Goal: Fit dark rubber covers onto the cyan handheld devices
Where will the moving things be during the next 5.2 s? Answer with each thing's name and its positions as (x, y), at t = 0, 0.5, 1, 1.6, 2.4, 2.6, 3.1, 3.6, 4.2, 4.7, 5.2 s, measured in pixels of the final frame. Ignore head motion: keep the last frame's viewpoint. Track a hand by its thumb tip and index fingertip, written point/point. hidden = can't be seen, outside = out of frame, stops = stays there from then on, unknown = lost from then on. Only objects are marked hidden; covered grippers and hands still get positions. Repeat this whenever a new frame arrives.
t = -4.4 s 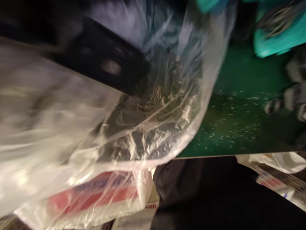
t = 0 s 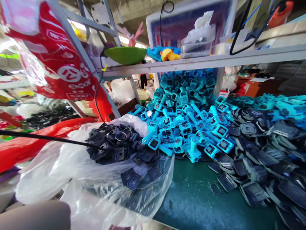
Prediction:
cyan hammer-shaped handheld device: (193, 151) (193, 151) (193, 151) (195, 174) outside outside outside outside outside outside outside

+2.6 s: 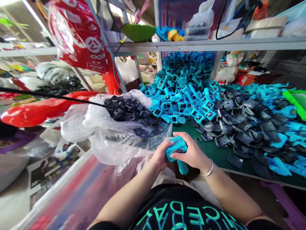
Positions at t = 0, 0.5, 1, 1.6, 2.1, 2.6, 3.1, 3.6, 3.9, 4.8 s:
cyan hammer-shaped handheld device: (177, 150) (169, 142) (164, 156) (173, 153) (171, 155) (148, 156) (145, 140) (167, 137) (172, 135) (170, 137)
dark square rubber cover: hidden hidden hidden hidden hidden hidden (164, 129) (175, 130) (177, 131) hidden
left hand: (175, 141)/(175, 138) (172, 136)/(172, 130) (164, 146)/(168, 142) (172, 146)/(174, 139) (174, 149)/(173, 141) (145, 149)/(148, 143) (136, 126)/(147, 129) (163, 125)/(169, 131) (170, 123)/(174, 127) unknown
right hand: (170, 154)/(172, 135) (172, 139)/(173, 131) (166, 160)/(168, 140) (174, 158)/(176, 141) (171, 161)/(174, 144) (154, 139)/(154, 137) (163, 128)/(163, 125) (170, 135)/(173, 124) (174, 137)/(175, 123) (179, 133)/(180, 125)

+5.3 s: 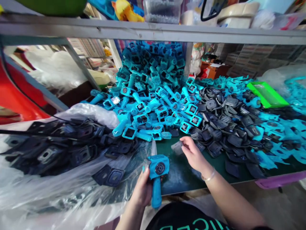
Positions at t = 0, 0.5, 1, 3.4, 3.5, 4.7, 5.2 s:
cyan hammer-shaped handheld device: (158, 172) (161, 173) (160, 163) outside outside (144, 186) (160, 179)
dark square rubber cover: (178, 148) (171, 171) (167, 173) hidden hidden hidden hidden
dark square rubber cover: hidden hidden hidden (96, 188) (100, 184) (160, 177) (174, 183)
left hand: (149, 163)/(155, 163) (157, 155)/(170, 153) (162, 169)/(160, 152) outside/(119, 219) outside/(115, 217) unknown
right hand: (183, 148)/(178, 142) (167, 180)/(164, 162) (163, 183)/(166, 157) (91, 195)/(88, 200) (94, 195)/(93, 194) (158, 203)/(154, 165) (165, 219)/(164, 154)

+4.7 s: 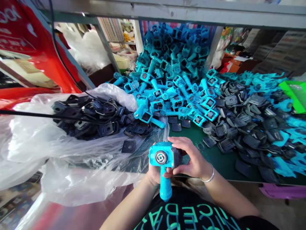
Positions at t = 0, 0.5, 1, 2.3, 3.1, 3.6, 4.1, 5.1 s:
cyan hammer-shaped handheld device: (163, 162) (176, 160) hidden (177, 149) (180, 147) hidden hidden hidden
cyan hammer-shaped handheld device: hidden hidden hidden (200, 118) (200, 118) (200, 118) (199, 118) (159, 148)
dark square rubber cover: (177, 157) (188, 166) hidden hidden hidden hidden hidden hidden
right hand: (173, 178)/(172, 146) (178, 191)/(179, 140) (195, 130)/(197, 123) (182, 158)/(175, 145) (193, 163)/(186, 133) (198, 127)/(200, 117) (203, 123)/(202, 112) (182, 125)/(181, 131)

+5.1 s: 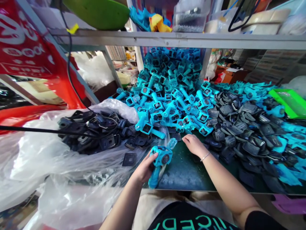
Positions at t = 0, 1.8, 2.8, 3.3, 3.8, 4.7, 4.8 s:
cyan hammer-shaped handheld device: (160, 160) (156, 171) (144, 186) (143, 195) (135, 174) (170, 161) (167, 163)
dark square rubber cover: (177, 137) (166, 167) (134, 191) (127, 198) hidden hidden hidden
right hand: (182, 135)/(181, 141) (164, 172)/(154, 156) (190, 207)/(179, 199) (189, 206)/(181, 190) (155, 162)/(157, 149) (183, 169)/(174, 155) (183, 170)/(170, 151)

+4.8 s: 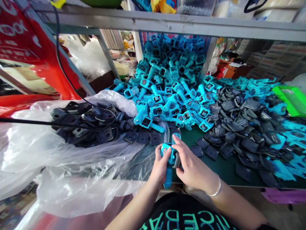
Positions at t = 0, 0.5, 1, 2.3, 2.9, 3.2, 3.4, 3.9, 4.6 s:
cyan hammer-shaped handheld device: (167, 157) (169, 155) (179, 157) hidden hidden hidden hidden hidden hidden
cyan hammer-shaped handheld device: hidden hidden hidden (192, 123) (163, 171) (141, 177) (128, 181) (152, 151) (164, 154)
dark square rubber cover: (177, 160) (178, 157) (179, 170) hidden hidden hidden hidden hidden hidden
dark square rubber cover: hidden hidden hidden (154, 139) (154, 139) (154, 139) (154, 139) (167, 150) (166, 159)
left hand: (169, 147)/(165, 146) (181, 162)/(165, 144) (176, 176)/(175, 141) unknown
right hand: (182, 165)/(170, 146) (178, 164)/(174, 142) (190, 179)/(186, 142) (192, 131)/(198, 116) (168, 186)/(162, 157) (151, 146)/(149, 141) (159, 140)/(152, 133) (164, 160)/(165, 144) (169, 170)/(169, 142)

